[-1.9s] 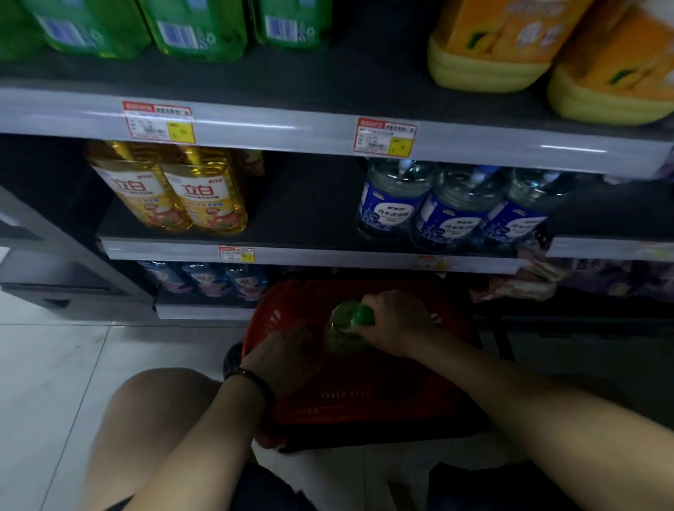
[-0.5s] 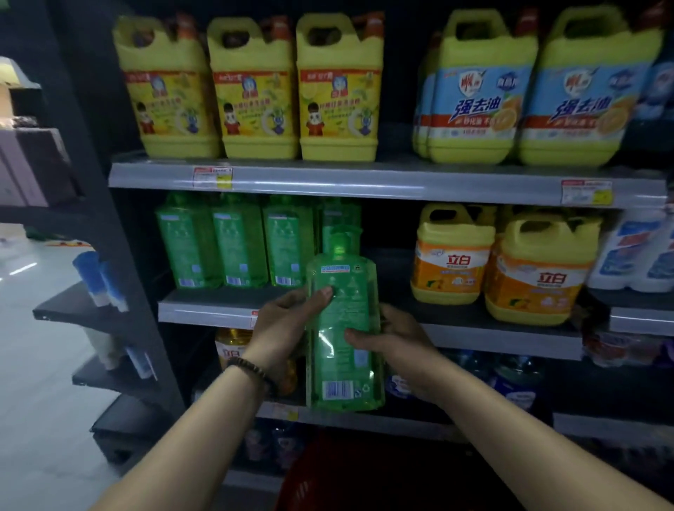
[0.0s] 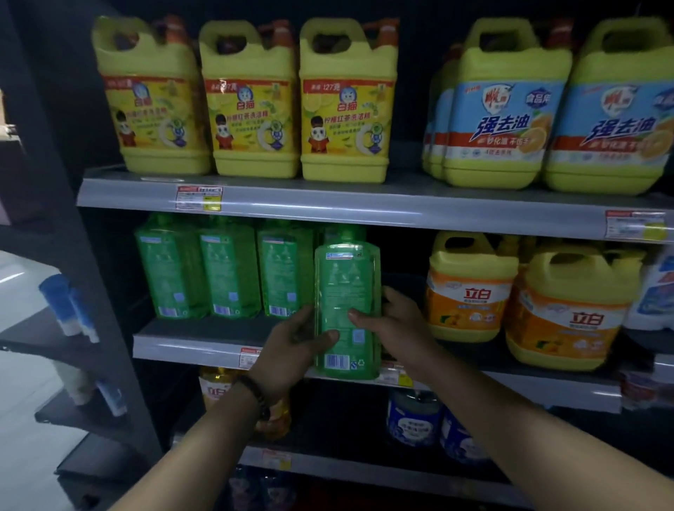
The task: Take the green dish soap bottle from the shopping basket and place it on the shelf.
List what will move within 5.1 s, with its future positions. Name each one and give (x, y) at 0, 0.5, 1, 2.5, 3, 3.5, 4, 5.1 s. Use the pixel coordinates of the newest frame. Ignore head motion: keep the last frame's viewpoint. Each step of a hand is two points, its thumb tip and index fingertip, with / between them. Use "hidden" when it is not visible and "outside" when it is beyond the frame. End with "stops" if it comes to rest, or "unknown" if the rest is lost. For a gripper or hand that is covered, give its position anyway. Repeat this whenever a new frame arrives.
green dish soap bottle: (348, 306) (339, 285) (336, 280) (346, 282) stops
green dish soap bottle: hidden hidden hidden outside outside outside (425, 506) (390, 292)
left hand: (341, 326)/(325, 297) (322, 312)/(305, 279) (316, 314)/(304, 284) unknown
right hand: (349, 315)/(355, 295) (340, 303)/(355, 274) (347, 315)/(355, 292) outside outside outside (413, 427)/(425, 401) (373, 328)/(401, 272)

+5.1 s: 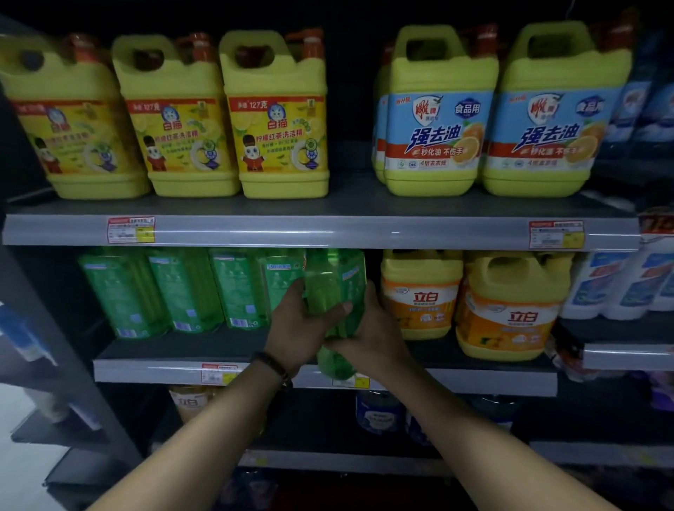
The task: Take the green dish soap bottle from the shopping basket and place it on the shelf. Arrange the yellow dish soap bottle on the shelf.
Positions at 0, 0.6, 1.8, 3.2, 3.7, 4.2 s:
green dish soap bottle: (336, 308) (334, 298) (362, 277) stops
yellow jug with blue label: (438, 116) (438, 116) (430, 126) (421, 133) (422, 127) (425, 120)
left hand: (350, 305)/(328, 285) (306, 350)/(314, 310) (415, 146)/(395, 120) (416, 152)/(385, 113) (412, 154)/(390, 113) (432, 156)/(400, 86)
right hand: (319, 344)/(350, 283) (340, 327)/(361, 277) (459, 154)/(483, 125) (429, 173)/(440, 123) (457, 160)/(481, 123) (459, 162)/(475, 133)

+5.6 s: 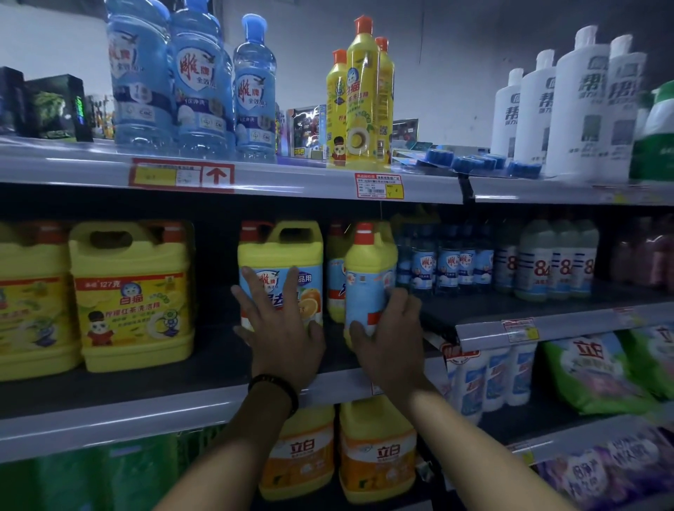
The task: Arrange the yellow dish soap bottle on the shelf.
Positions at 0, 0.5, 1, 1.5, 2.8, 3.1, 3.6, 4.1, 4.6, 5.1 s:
yellow jug with cartoon label: (29, 301) (29, 301) (29, 301) (29, 301) (29, 301) (29, 301) (29, 301) (29, 301) (29, 301) (12, 298)
left hand: (314, 324)/(292, 273) (308, 313)/(247, 257) (312, 317)/(256, 257) (217, 315)/(213, 297) (120, 350)/(98, 296) (139, 342)/(122, 302) (92, 336)/(72, 312) (96, 336)/(81, 305) (17, 331)/(10, 319) outside
right hand: (355, 323)/(386, 296) (327, 314)/(396, 277) (337, 310)/(406, 279) (321, 313)/(338, 289) (147, 341)/(151, 318) (154, 340)/(142, 316) (138, 358)/(126, 290) (135, 360)/(131, 297) (113, 359)/(125, 314) (14, 380)/(28, 313)

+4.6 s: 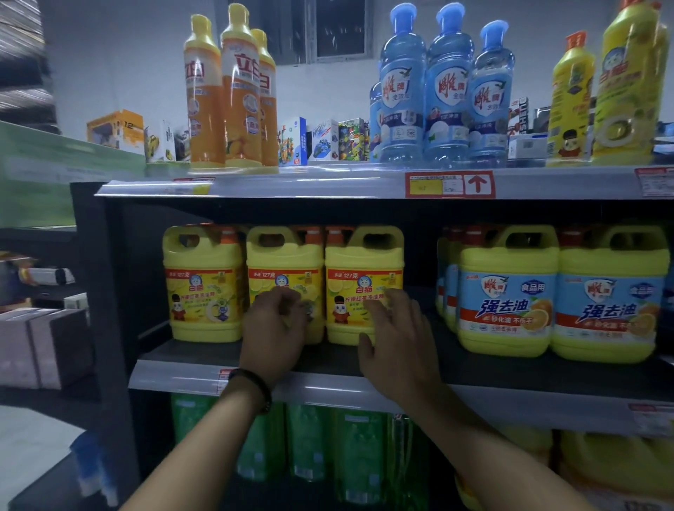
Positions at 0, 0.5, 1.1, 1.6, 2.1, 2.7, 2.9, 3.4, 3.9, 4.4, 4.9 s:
yellow jug with cartoon label: (204, 283) (204, 283) (204, 283) (204, 283) (204, 283) (204, 283) (204, 283) (204, 283) (209, 283) (203, 290) (190, 288)
left hand: (303, 309)/(300, 299) (285, 308)/(262, 282) (262, 293)/(245, 291) (246, 316)/(261, 302) (279, 321)/(268, 291) (278, 326)/(273, 290) (275, 327)/(276, 293) (208, 312)/(196, 294) (195, 310)/(185, 282) (177, 316)/(183, 302) (167, 339)/(170, 309)
right hand: (363, 340)/(367, 304) (301, 344)/(307, 296) (285, 350)/(300, 298) (256, 339)/(287, 307) (308, 324)/(319, 278) (297, 322)/(307, 283) (296, 328)/(310, 283) (249, 318)/(259, 292) (208, 339)/(236, 289) (215, 327)/(220, 299) (173, 339)/(195, 314)

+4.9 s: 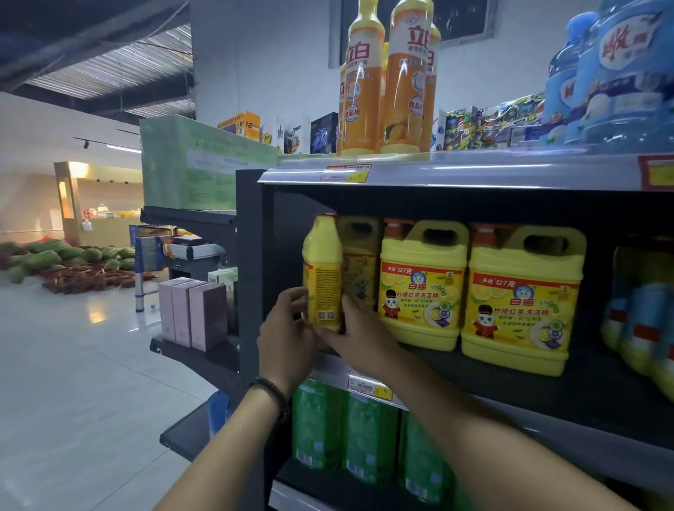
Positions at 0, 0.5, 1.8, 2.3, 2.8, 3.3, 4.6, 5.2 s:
yellow jug with cartoon label: (522, 299) (522, 299) (512, 296) (504, 291) stops
yellow jug with cartoon label: (323, 276) (337, 276) (341, 272) (342, 273) (342, 273) hidden hidden hidden
left hand: (303, 324)/(308, 295) (344, 310)/(329, 297) (366, 300)/(330, 265) (402, 337)/(404, 322) outside outside outside outside
right hand: (311, 325)/(327, 303) (368, 310)/(380, 297) (498, 329)/(561, 255) (611, 405)/(611, 364) outside outside outside outside

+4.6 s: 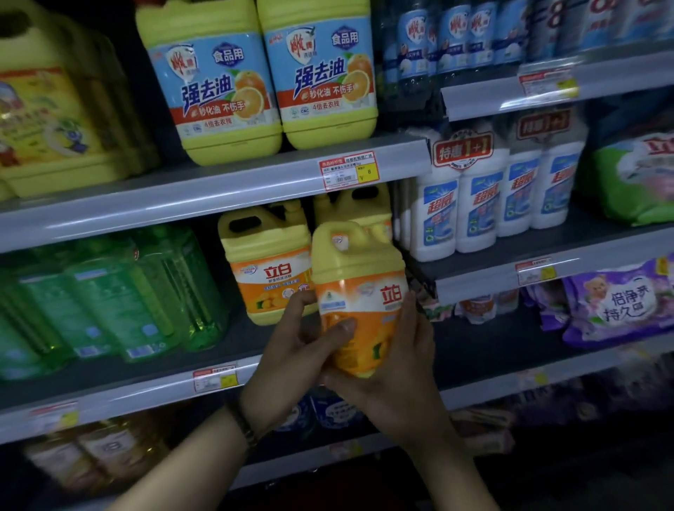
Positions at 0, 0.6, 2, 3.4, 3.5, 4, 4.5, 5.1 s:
yellow jug with orange label: (360, 298) (355, 313) (364, 257) stops
yellow jug with orange label: (269, 263) (269, 263) (269, 263) (261, 273) (261, 275) (265, 272) (272, 274) (266, 279)
left hand: (349, 320)/(336, 298) (321, 302)/(344, 295) (342, 278)/(328, 246) (259, 297)/(246, 286) (254, 293)/(246, 290) (227, 291)/(247, 291) (243, 266)/(261, 271) (242, 310)/(233, 272)
right hand: (318, 377)/(404, 284) (367, 371)/(358, 319) (391, 294)/(413, 251) (270, 331)/(283, 283) (259, 335)/(282, 283) (248, 319)/(291, 287) (298, 321)/(316, 273) (306, 325)/(320, 272)

